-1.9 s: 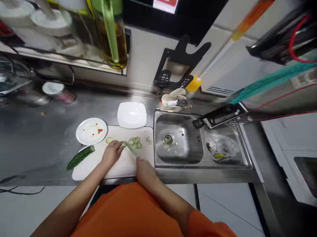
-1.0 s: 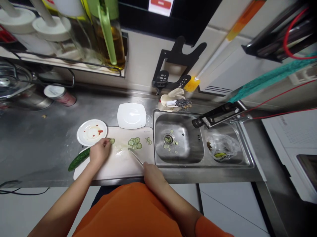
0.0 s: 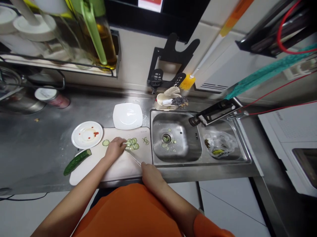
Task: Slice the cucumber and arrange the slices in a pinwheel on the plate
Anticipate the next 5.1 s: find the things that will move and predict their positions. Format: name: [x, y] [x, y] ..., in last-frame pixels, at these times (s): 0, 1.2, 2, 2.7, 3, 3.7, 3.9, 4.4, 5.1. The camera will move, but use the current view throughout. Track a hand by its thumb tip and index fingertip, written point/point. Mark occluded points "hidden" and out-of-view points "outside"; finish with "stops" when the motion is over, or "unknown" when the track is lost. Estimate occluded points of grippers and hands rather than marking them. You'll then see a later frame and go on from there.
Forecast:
kitchen knife: [135, 159] [131, 155] [130, 155] [133, 159] [134, 159] [134, 159] [134, 160] [134, 159] [130, 157]
thin cucumber slice: [127, 143] [121, 146] [121, 145] [113, 144] [106, 142] stops
thin cucumber slice: hidden hidden hidden hidden hidden [129, 142] [129, 141] [126, 142] [121, 146]
left hand: [125, 144]/[127, 142] [120, 148]/[120, 145] [119, 148]/[119, 145] [112, 144]/[111, 145] [103, 143]/[103, 143] [127, 141]/[129, 137] [127, 142]/[130, 139] [123, 142]/[124, 142] [118, 148]/[119, 145]
right hand: [147, 170]/[143, 168] [140, 166]/[136, 164] [139, 165]/[134, 164] [145, 171]/[140, 169] [145, 171]/[141, 168] [145, 170]/[141, 169] [145, 170]/[141, 169] [145, 170]/[141, 168] [140, 167]/[136, 166]

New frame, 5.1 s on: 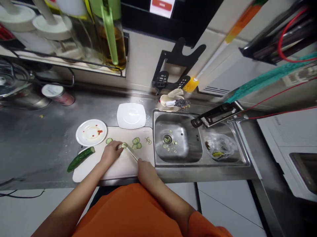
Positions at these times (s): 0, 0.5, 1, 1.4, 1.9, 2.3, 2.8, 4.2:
thin cucumber slice: [124, 145] [124, 145] [125, 145] [122, 145] [110, 141] stops
thin cucumber slice: hidden hidden hidden hidden hidden [135, 141] [135, 141] [124, 144]
left hand: [122, 147]/[122, 144] [122, 147]/[122, 144] [121, 147]/[122, 144] [120, 145]/[119, 146] [107, 141]/[107, 142] [124, 141]/[125, 140] [132, 145]/[134, 145] [121, 144]/[122, 144]
right hand: [144, 166]/[139, 165] [142, 165]/[138, 164] [143, 167]/[139, 166] [148, 172]/[144, 169] [148, 171]/[144, 168] [148, 170]/[144, 168] [148, 170]/[144, 169] [142, 163]/[138, 161]

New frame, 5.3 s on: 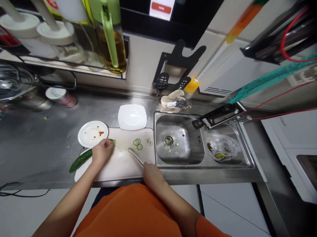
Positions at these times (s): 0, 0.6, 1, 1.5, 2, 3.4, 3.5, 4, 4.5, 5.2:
thin cucumber slice: [135, 143] [135, 143] [136, 142] [130, 143] [127, 145] [127, 146] [123, 144] [111, 142] stops
thin cucumber slice: [138, 141] [138, 141] [138, 141] [138, 141] [138, 141] [138, 141] [138, 141] [138, 141] [138, 141] [131, 141]
left hand: [113, 143]/[111, 144] [119, 142]/[119, 139] [133, 142]/[135, 141] [128, 143]/[127, 143] [124, 147]/[125, 143] [124, 146]/[124, 147] [122, 144]/[120, 146] [107, 143]/[107, 143] [134, 141]/[135, 138] [129, 141]/[130, 141]

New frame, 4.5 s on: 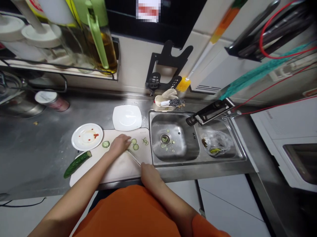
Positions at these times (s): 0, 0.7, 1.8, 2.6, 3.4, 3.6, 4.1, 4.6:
kitchen knife: [136, 159] [135, 159] [130, 154] [134, 159] stops
thin cucumber slice: [134, 141] [127, 142] [122, 145] [122, 146] [107, 144] stops
thin cucumber slice: [136, 147] [136, 147] [136, 147] [136, 147] [136, 147] [136, 147] [136, 147] [128, 143]
left hand: [130, 141]/[131, 138] [125, 141]/[126, 141] [119, 147]/[119, 144] [119, 146]/[118, 148] [104, 144]/[103, 144] [120, 142]/[121, 139] [133, 146]/[135, 146] [126, 143]/[125, 143]
right hand: [146, 170]/[142, 169] [147, 170]/[142, 169] [139, 164]/[135, 163] [145, 171]/[141, 168] stops

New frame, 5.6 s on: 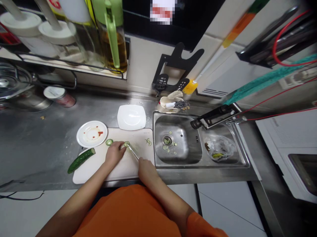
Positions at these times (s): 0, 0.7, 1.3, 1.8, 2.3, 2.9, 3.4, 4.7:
kitchen knife: [135, 155] [136, 155] [139, 160] [139, 160] [141, 162] [150, 145] [139, 169] [139, 169]
square white plate: [132, 117] [132, 117] [132, 117] [132, 117] [132, 117] [132, 117] [131, 117] [129, 134]
thin cucumber slice: [126, 144] [127, 144] [119, 143] [110, 142] stops
left hand: [124, 146]/[124, 143] [125, 146]/[124, 144] [118, 142]/[116, 144] [107, 143]/[107, 143] [108, 142]/[108, 142] [115, 133]/[115, 132] [118, 124]/[117, 122] [114, 141]/[113, 141]
right hand: [144, 166]/[140, 163] [144, 166]/[140, 164] [149, 171]/[145, 169] [149, 171]/[145, 169] [147, 170]/[144, 166] [149, 159]/[148, 147] [145, 157]/[146, 147] [145, 143]/[145, 142]

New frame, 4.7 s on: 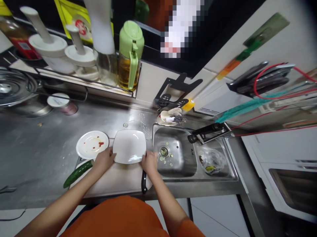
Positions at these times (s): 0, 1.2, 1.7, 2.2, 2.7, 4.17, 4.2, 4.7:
square white plate: [129, 146] [129, 157] stops
thin cucumber slice: [110, 154] [110, 154] [111, 153] [111, 153] [124, 157] [132, 145] stops
left hand: [114, 153]/[113, 153] [113, 161]/[112, 159] [108, 154]/[108, 152] [108, 155]/[109, 155] [123, 156]/[124, 155] [130, 142]/[130, 142] [130, 142]/[130, 142] [129, 140]/[128, 139]
right hand: [146, 156]/[145, 154] [145, 166]/[145, 164] [145, 167]/[145, 164] [145, 166]/[146, 163] [127, 156]/[126, 153] [135, 146]/[135, 145] stops

